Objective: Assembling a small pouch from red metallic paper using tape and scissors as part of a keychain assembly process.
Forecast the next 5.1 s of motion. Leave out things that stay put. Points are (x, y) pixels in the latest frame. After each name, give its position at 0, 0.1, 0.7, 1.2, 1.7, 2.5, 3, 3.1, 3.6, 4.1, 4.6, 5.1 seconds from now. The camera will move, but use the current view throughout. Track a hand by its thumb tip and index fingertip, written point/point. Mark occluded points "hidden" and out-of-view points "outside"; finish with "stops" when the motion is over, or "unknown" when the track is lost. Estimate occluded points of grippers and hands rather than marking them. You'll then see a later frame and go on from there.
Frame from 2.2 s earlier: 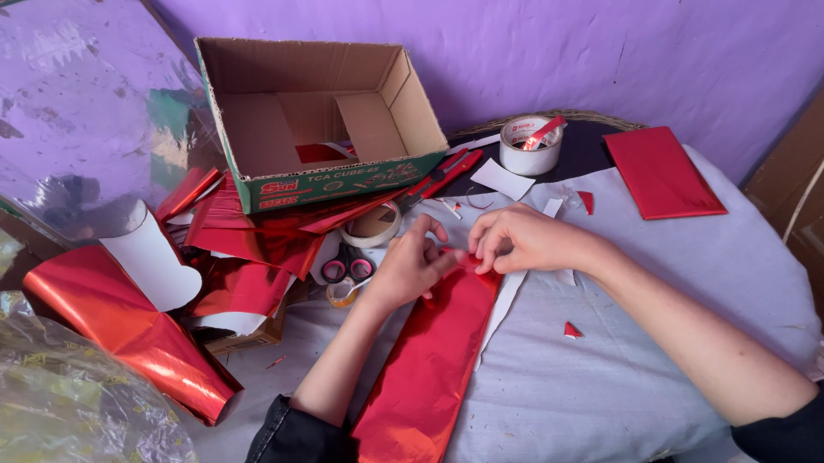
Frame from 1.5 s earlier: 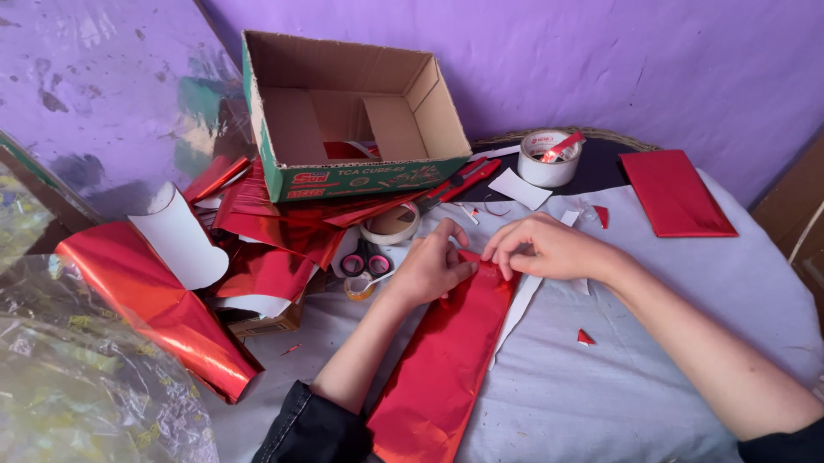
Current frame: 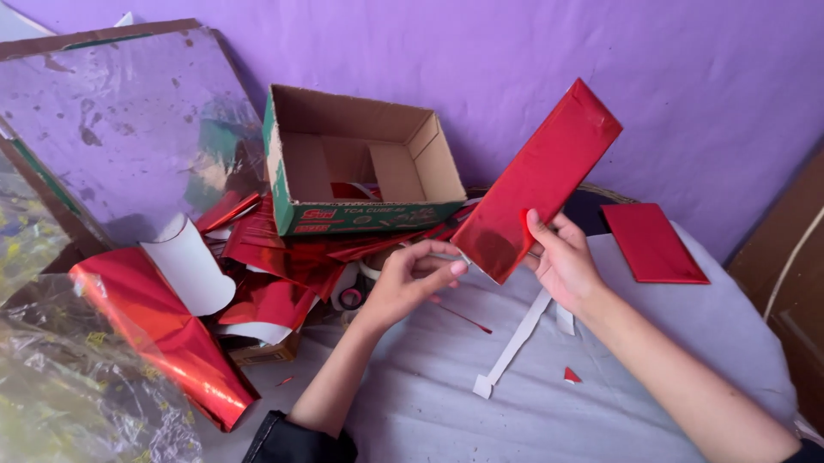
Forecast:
long red metallic paper pouch: (538, 180) (534, 185) (506, 335) (504, 375) (526, 367) (531, 373) (531, 373) (531, 373) (531, 373) (515, 360) (512, 368) (512, 368)
small red foil piece with white back: (512, 229) (512, 229) (512, 229) (512, 229) (512, 229) (505, 237) (470, 254) (466, 261) (463, 255) (476, 268) (434, 249) (475, 248)
left hand: (462, 270)/(457, 255) (462, 268)/(459, 248) (434, 245)/(429, 237) (449, 269)/(450, 263) (427, 270)/(425, 266) (407, 272)/(400, 264) (447, 252)/(437, 227) (449, 257)/(442, 232) (431, 248)/(431, 241) (444, 275)/(443, 267) (427, 248)/(426, 248) (442, 254)/(441, 251)
right hand: (533, 210)/(525, 208) (530, 211)/(521, 208) (524, 221)/(484, 233) (466, 301)/(464, 297) (490, 284)/(490, 261) (521, 262)/(518, 235) (488, 260)/(484, 248) (483, 269)/(479, 256) (503, 246)/(496, 244) (483, 314)/(500, 273) (504, 251)/(503, 249) (516, 222)/(490, 243)

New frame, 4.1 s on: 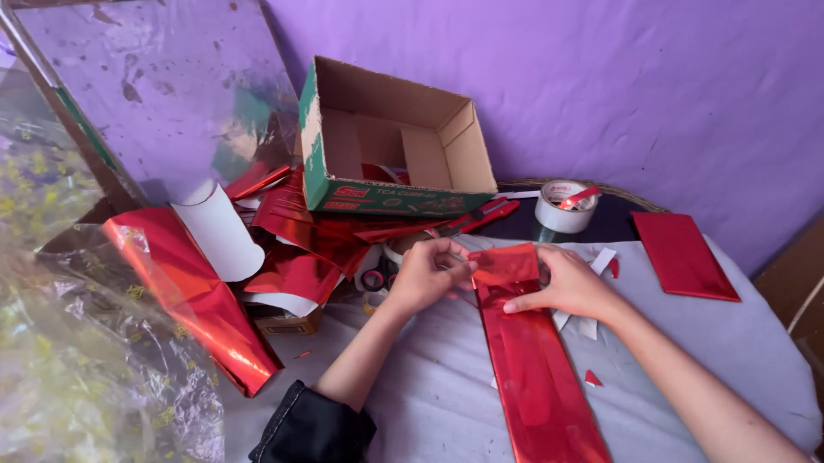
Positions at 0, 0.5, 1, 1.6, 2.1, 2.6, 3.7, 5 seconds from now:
long red metallic paper pouch: (537, 360) (534, 368) (534, 368) (534, 368) (534, 368) (534, 368) (570, 309) (513, 255)
small red foil piece with white back: (503, 266) (470, 242) (513, 243) (504, 245) (526, 251) (516, 251) (571, 180) hidden
left hand: (470, 270)/(470, 263) (455, 242)/(453, 242) (471, 249)/(470, 246) (471, 249)/(473, 246) (476, 254)/(476, 251) (469, 256)/(470, 253) (500, 217)/(507, 211) (419, 224)/(412, 204)
right hand: (506, 313)/(525, 274) (531, 252)/(530, 250) (547, 223)/(517, 243) (545, 225)/(519, 243) (554, 219)/(519, 241) (528, 258)/(522, 248) (591, 209)/(579, 216) (512, 318)/(525, 331)

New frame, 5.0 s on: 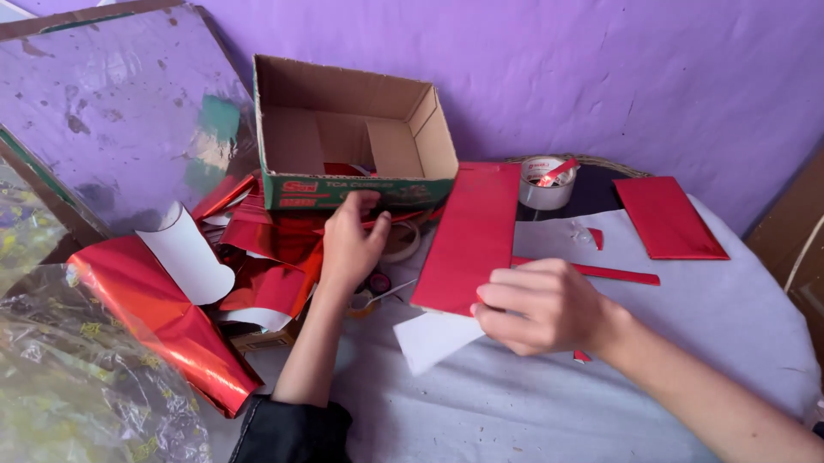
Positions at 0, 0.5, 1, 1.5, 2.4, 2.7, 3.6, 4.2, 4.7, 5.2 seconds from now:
long red metallic paper pouch: (470, 238) (475, 234) (481, 251) (479, 229) (484, 245) (481, 240) (479, 229) stops
small red foil piece with white back: (438, 338) (464, 301) (480, 342) (481, 312) (483, 310) (481, 305) (478, 268) (467, 259) (474, 263) (470, 258)
left hand: (386, 217)/(378, 197) (438, 231)/(435, 230) (460, 284)/(453, 247) (461, 262)/(460, 241) (466, 297)/(467, 257) (466, 293)/(464, 267) (455, 251)/(461, 242) (448, 242)/(454, 236) (455, 247)/(458, 240) (455, 250)/(456, 238)
right hand: (475, 302)/(491, 314) (496, 290)/(503, 280) (524, 333)/(509, 315) (514, 284)/(507, 282) (508, 304)/(518, 288) (508, 296)/(508, 282) (494, 283)/(491, 254) (492, 266)/(503, 271) (485, 273)/(483, 256) (498, 254)/(490, 253)

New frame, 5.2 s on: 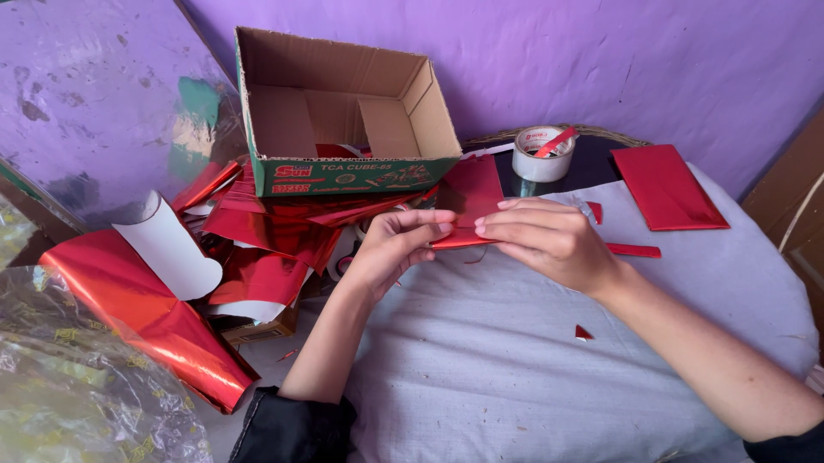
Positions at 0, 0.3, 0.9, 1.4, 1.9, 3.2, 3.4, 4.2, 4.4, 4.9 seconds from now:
long red metallic paper pouch: (469, 201) (470, 204) (472, 204) (513, 184) (522, 331) (510, 341) (507, 347) (527, 348) (529, 348) (509, 355)
small red foil piece with white back: (462, 237) (460, 243) (466, 248) (469, 233) (472, 220) (469, 240) (469, 245) (464, 247) (463, 251) (467, 257)
left hand: (447, 229)/(448, 217) (449, 233)/(450, 221) (453, 243)/(456, 226) (441, 215)/(438, 161) (441, 206)/(448, 215) (451, 249)/(454, 234) (454, 253)/(457, 239) (451, 262)/(454, 254) (453, 266)/(457, 259) (459, 272)/(462, 263)
right hand: (491, 232)/(483, 231) (484, 242)/(479, 246) (486, 239)/(481, 243) (550, 176)/(562, 152) (481, 233)/(476, 223) (479, 276)/(478, 203) (481, 283)/(484, 203) (477, 281)/(472, 214) (475, 284)/(467, 221) (477, 257)/(472, 244)

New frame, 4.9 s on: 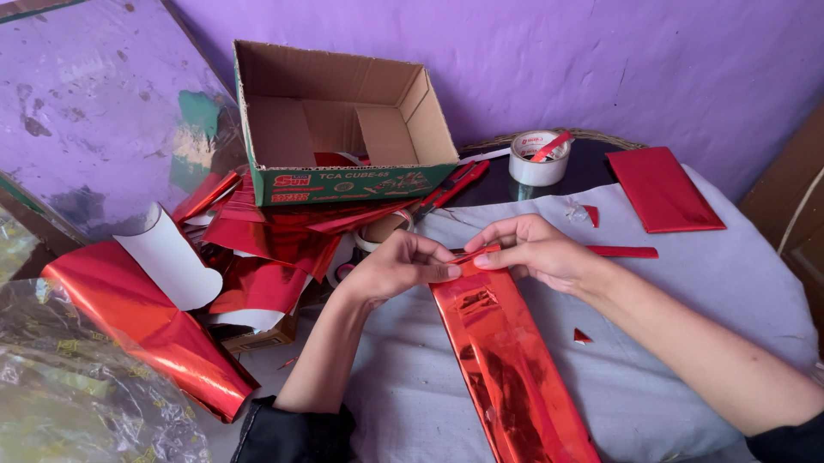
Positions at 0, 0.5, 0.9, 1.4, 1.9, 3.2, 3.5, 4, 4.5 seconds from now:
long red metallic paper pouch: (509, 360) (507, 354) (505, 367) (500, 363) (493, 370) (452, 362) (450, 363) (447, 366) (445, 371)
small red foil piece with white back: (466, 262) (473, 255) (476, 272) (482, 264) (488, 274) (494, 270) (494, 271) (490, 275) (488, 278)
left hand: (458, 277)/(461, 268) (447, 262)/(447, 264) (448, 272)/(448, 275) (450, 249)/(441, 262) (456, 312)/(440, 296) (455, 286)/(453, 260) (461, 286)/(473, 250) (454, 287)/(465, 263) (453, 288)/(464, 266)
right hand: (476, 262)/(471, 249) (481, 253)/(477, 235) (482, 267)/(473, 265) (491, 263)/(479, 252) (496, 272)/(487, 258) (501, 277)/(493, 253) (499, 277)/(496, 253) (503, 277)/(501, 269) (507, 279)/(494, 273)

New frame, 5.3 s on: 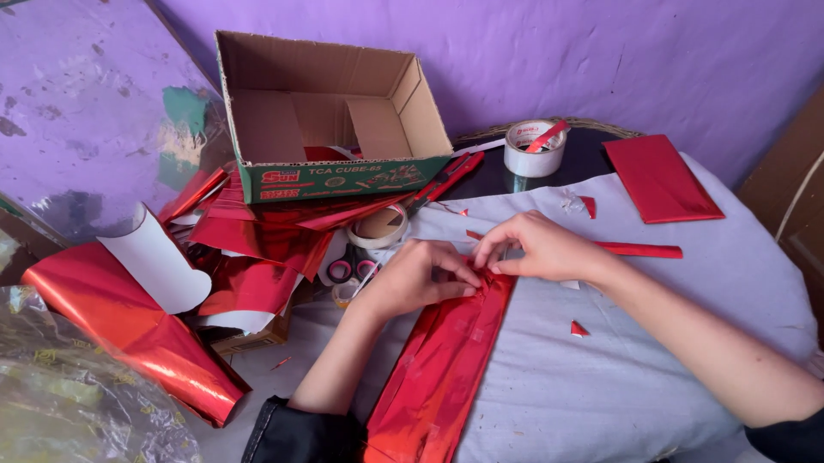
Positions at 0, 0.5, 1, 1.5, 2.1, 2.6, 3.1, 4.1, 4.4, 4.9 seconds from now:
left hand: (471, 293)/(478, 284) (476, 289)/(490, 284) (476, 293)/(477, 284) (480, 296)/(489, 285) (479, 291)/(497, 278) (477, 291)/(491, 266) (470, 291)/(473, 272) (478, 279)/(484, 267) (482, 280)/(478, 264) (470, 287)/(481, 275)
right hand: (498, 272)/(480, 269) (497, 276)/(478, 265) (494, 273)/(479, 268) (506, 257)/(487, 244) (501, 245)/(486, 244) (497, 250)/(483, 241) (510, 269)/(487, 259) (501, 266)/(486, 249) (502, 277)/(483, 255) (505, 282)/(483, 256)

